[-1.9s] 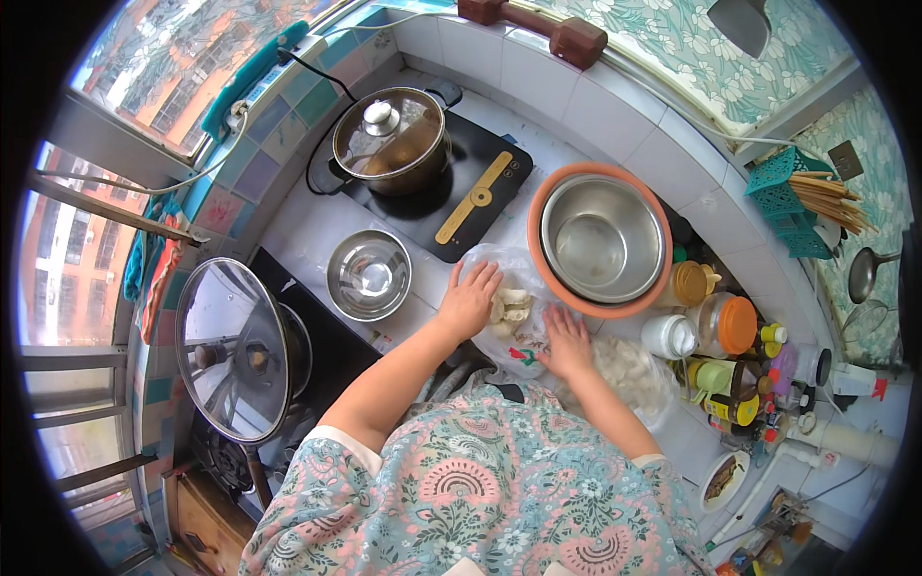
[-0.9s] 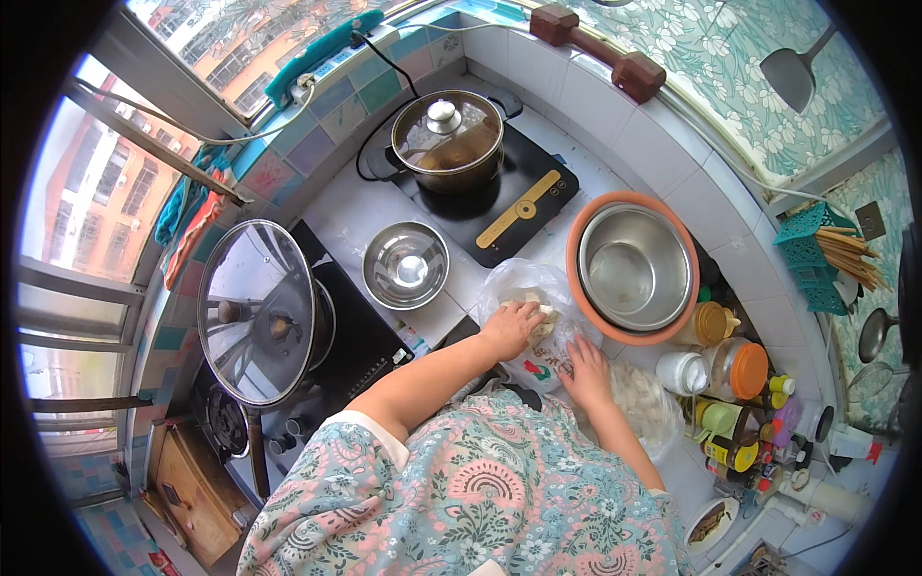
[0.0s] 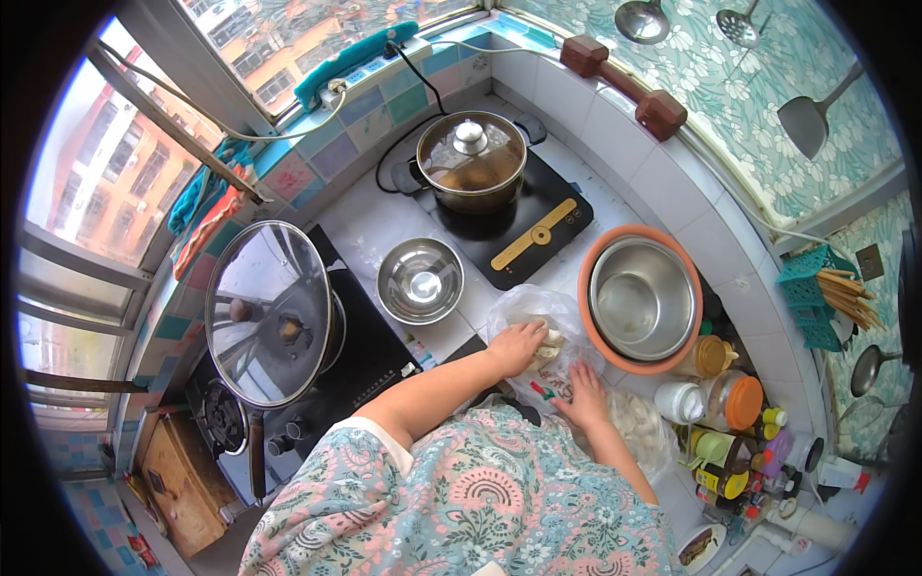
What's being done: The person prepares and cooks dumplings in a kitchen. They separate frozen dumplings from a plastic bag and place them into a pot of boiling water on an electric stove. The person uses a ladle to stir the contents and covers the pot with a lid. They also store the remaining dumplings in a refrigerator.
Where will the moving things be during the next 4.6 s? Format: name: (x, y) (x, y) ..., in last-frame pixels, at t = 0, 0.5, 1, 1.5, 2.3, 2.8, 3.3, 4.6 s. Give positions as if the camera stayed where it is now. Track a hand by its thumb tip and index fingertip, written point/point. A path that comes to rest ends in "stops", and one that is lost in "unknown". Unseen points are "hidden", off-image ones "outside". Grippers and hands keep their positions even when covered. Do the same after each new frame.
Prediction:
clear plastic bag with red and green print: (540, 346) (535, 345) (536, 348) (536, 353) (537, 350) (537, 347) (536, 365) (536, 365)
handful of white frozen dumplings: (546, 343) (529, 336) (540, 337) (540, 341) (526, 337) (532, 332) (541, 335) (572, 352)
left hand: (529, 361)/(545, 329) (541, 371)/(554, 348) (522, 364)/(543, 348) (513, 360)/(533, 345) (535, 371)/(553, 353) (532, 374)/(555, 356) (550, 337)/(549, 317) (556, 325)/(559, 320)

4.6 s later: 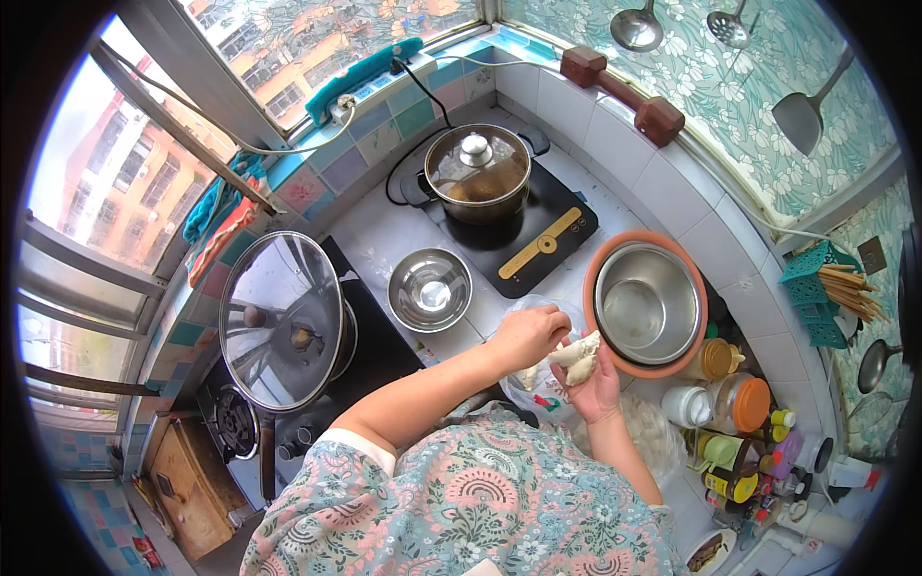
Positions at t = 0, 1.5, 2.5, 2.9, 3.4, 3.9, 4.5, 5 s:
small glass pot lid with silver knob: (477, 163) (470, 130) (644, 306) stops
handful of white frozen dumplings: (578, 357) (580, 362) (628, 405) (634, 413) (623, 402) (594, 383) (567, 371) (564, 364)
left hand: (561, 331)/(564, 326) (465, 114)/(457, 102) (642, 303)/(655, 290) (649, 311)/(663, 295) (641, 310)/(660, 292) (550, 342)/(555, 340) (559, 374)/(566, 355) (527, 266)/(548, 250)
right hand: (606, 345)/(585, 331) (608, 355)/(593, 339) (657, 408)/(644, 384) (662, 416)/(649, 393) (653, 400)/(637, 379) (621, 374)/(604, 359) (587, 358)/(569, 347) (588, 353)/(572, 342)

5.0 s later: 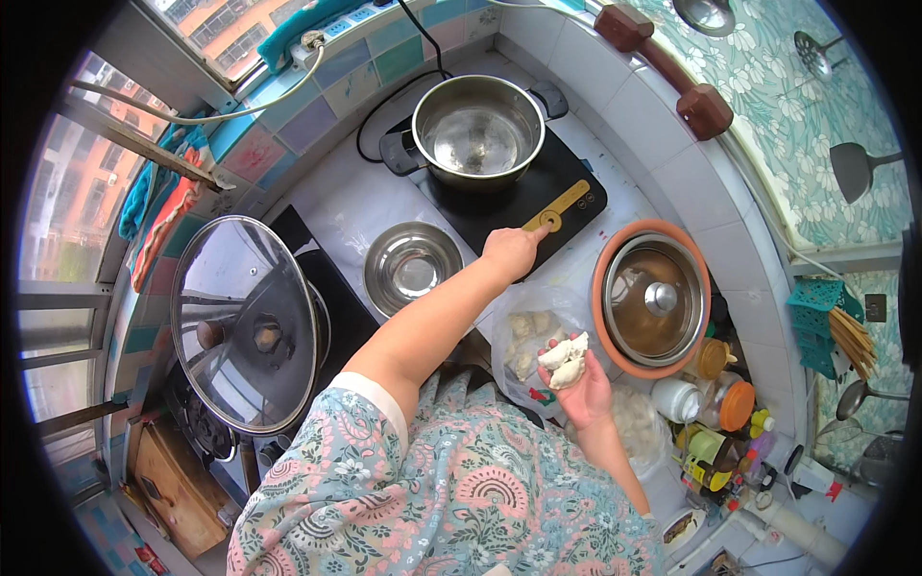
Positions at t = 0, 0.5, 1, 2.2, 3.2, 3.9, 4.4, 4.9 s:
handful of white frozen dumplings: (563, 360) (567, 365) (567, 344) (501, 314) (497, 325) (538, 344) stops
left hand: (525, 244)/(549, 226) (537, 224)/(551, 219) (582, 359)/(581, 322) (497, 283)/(519, 290) (498, 302)/(511, 296) (525, 299)/(556, 316) (535, 294)/(563, 315) (532, 297)/(563, 313)
right hand: (590, 351)/(573, 336) (594, 357)/(576, 342) (586, 342)/(563, 329) (537, 367)/(537, 352) (548, 345)/(548, 329) (543, 342)/(548, 319) (551, 342)/(555, 317) (545, 340)/(555, 310)

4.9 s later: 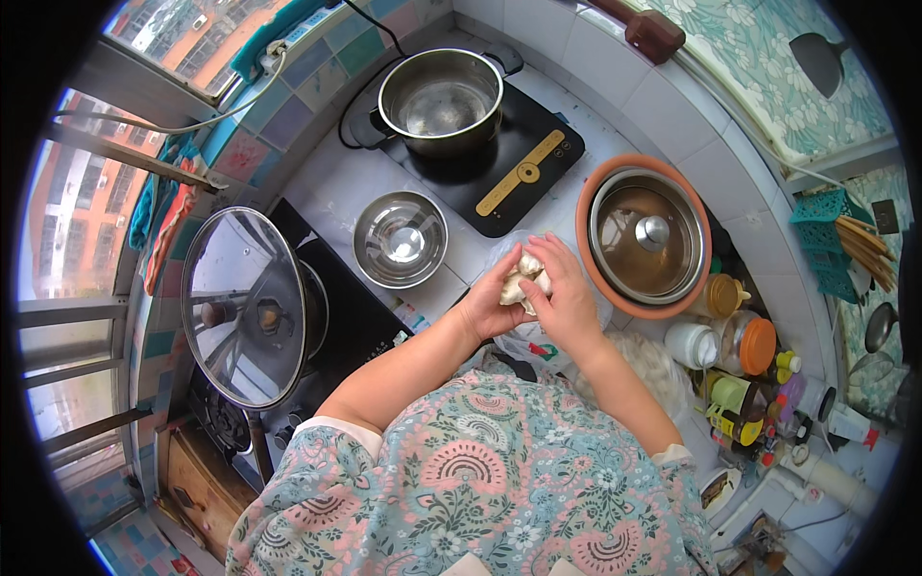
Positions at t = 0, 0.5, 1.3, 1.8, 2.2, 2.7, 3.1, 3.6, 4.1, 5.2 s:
handful of white frozen dumplings: (524, 282) (520, 272) (494, 262) (477, 256) (478, 259) (395, 226) (430, 242) (465, 254) (471, 258) (550, 294)
left hand: (512, 243)/(548, 256) (499, 231)/(542, 234) unknown
right hand: (528, 281)/(533, 248) (546, 267)/(558, 220) (534, 318)/(524, 299) (533, 285)/(533, 260) (539, 300)/(533, 278) (513, 305)/(502, 287) (522, 308)/(514, 299) (530, 317)/(520, 307) (533, 313)/(526, 292) (579, 289)/(569, 274)

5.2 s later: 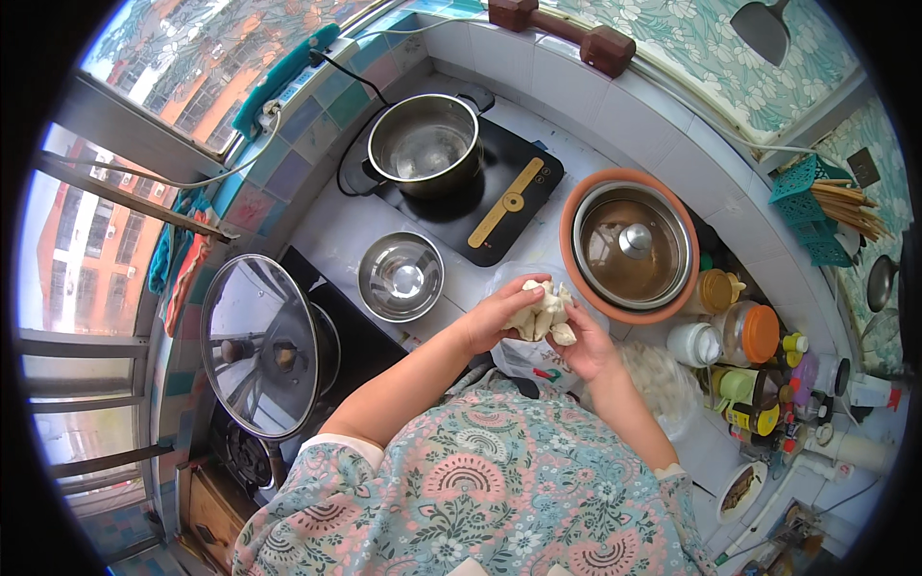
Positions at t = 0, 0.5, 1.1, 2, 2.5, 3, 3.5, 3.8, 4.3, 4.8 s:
handful of white frozen dumplings: (542, 312) (564, 304) (564, 310) (566, 294) (573, 305) (574, 303) (558, 293) (554, 283) (510, 299) (521, 267)
left hand: (539, 285)/(549, 281) (554, 339)/(573, 289) (522, 273)/(532, 262) (514, 280)/(518, 266) (435, 158)/(438, 146) (371, 124)/(374, 129) (416, 158)/(406, 148) (416, 168)/(414, 160) (485, 254)/(493, 254) (401, 163)/(401, 153)
right hand: (569, 305)/(559, 293) (572, 287)/(545, 282) (590, 288)/(563, 280) (592, 270)/(561, 261) (603, 282)/(572, 271) (604, 282)/(573, 271) (585, 268)/(553, 260) (581, 257)/(549, 249) (522, 257)/(483, 262) (536, 229)/(497, 229)

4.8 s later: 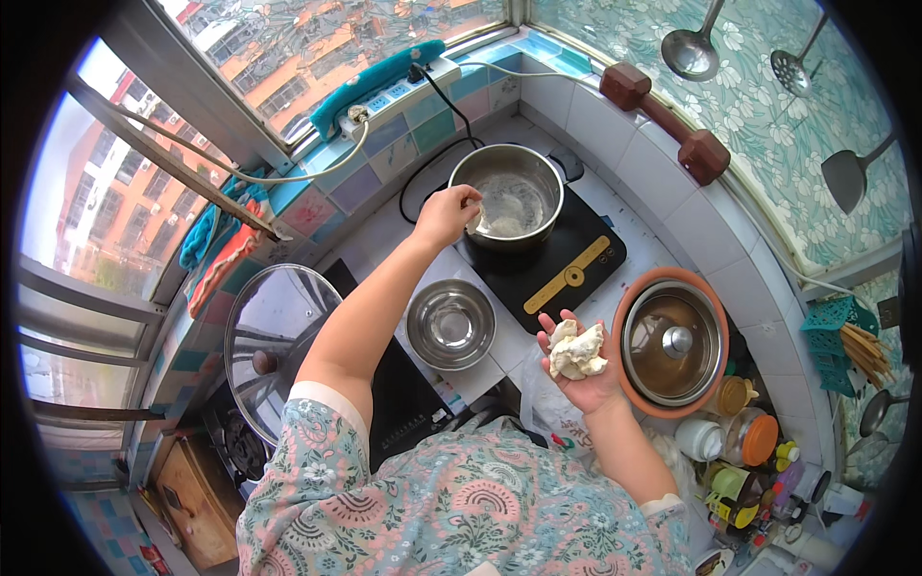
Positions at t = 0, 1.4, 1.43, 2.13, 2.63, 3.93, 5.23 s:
handful of white frozen dumplings: (576, 350) (582, 312) (582, 312) (572, 294) (577, 296) (507, 199) (507, 199)
left hand: (479, 211)/(481, 200) (532, 214)/(531, 197) (532, 214)/(532, 198) (552, 300)/(573, 274) (469, 192)/(474, 189) (581, 283)/(580, 269) (547, 235)/(548, 221)
right hand: (601, 320)/(566, 311) (605, 290)/(585, 280) (606, 289)/(587, 279) (583, 269)/(562, 260) (589, 276)/(570, 263) (578, 262)/(565, 256) (599, 234)/(572, 227)

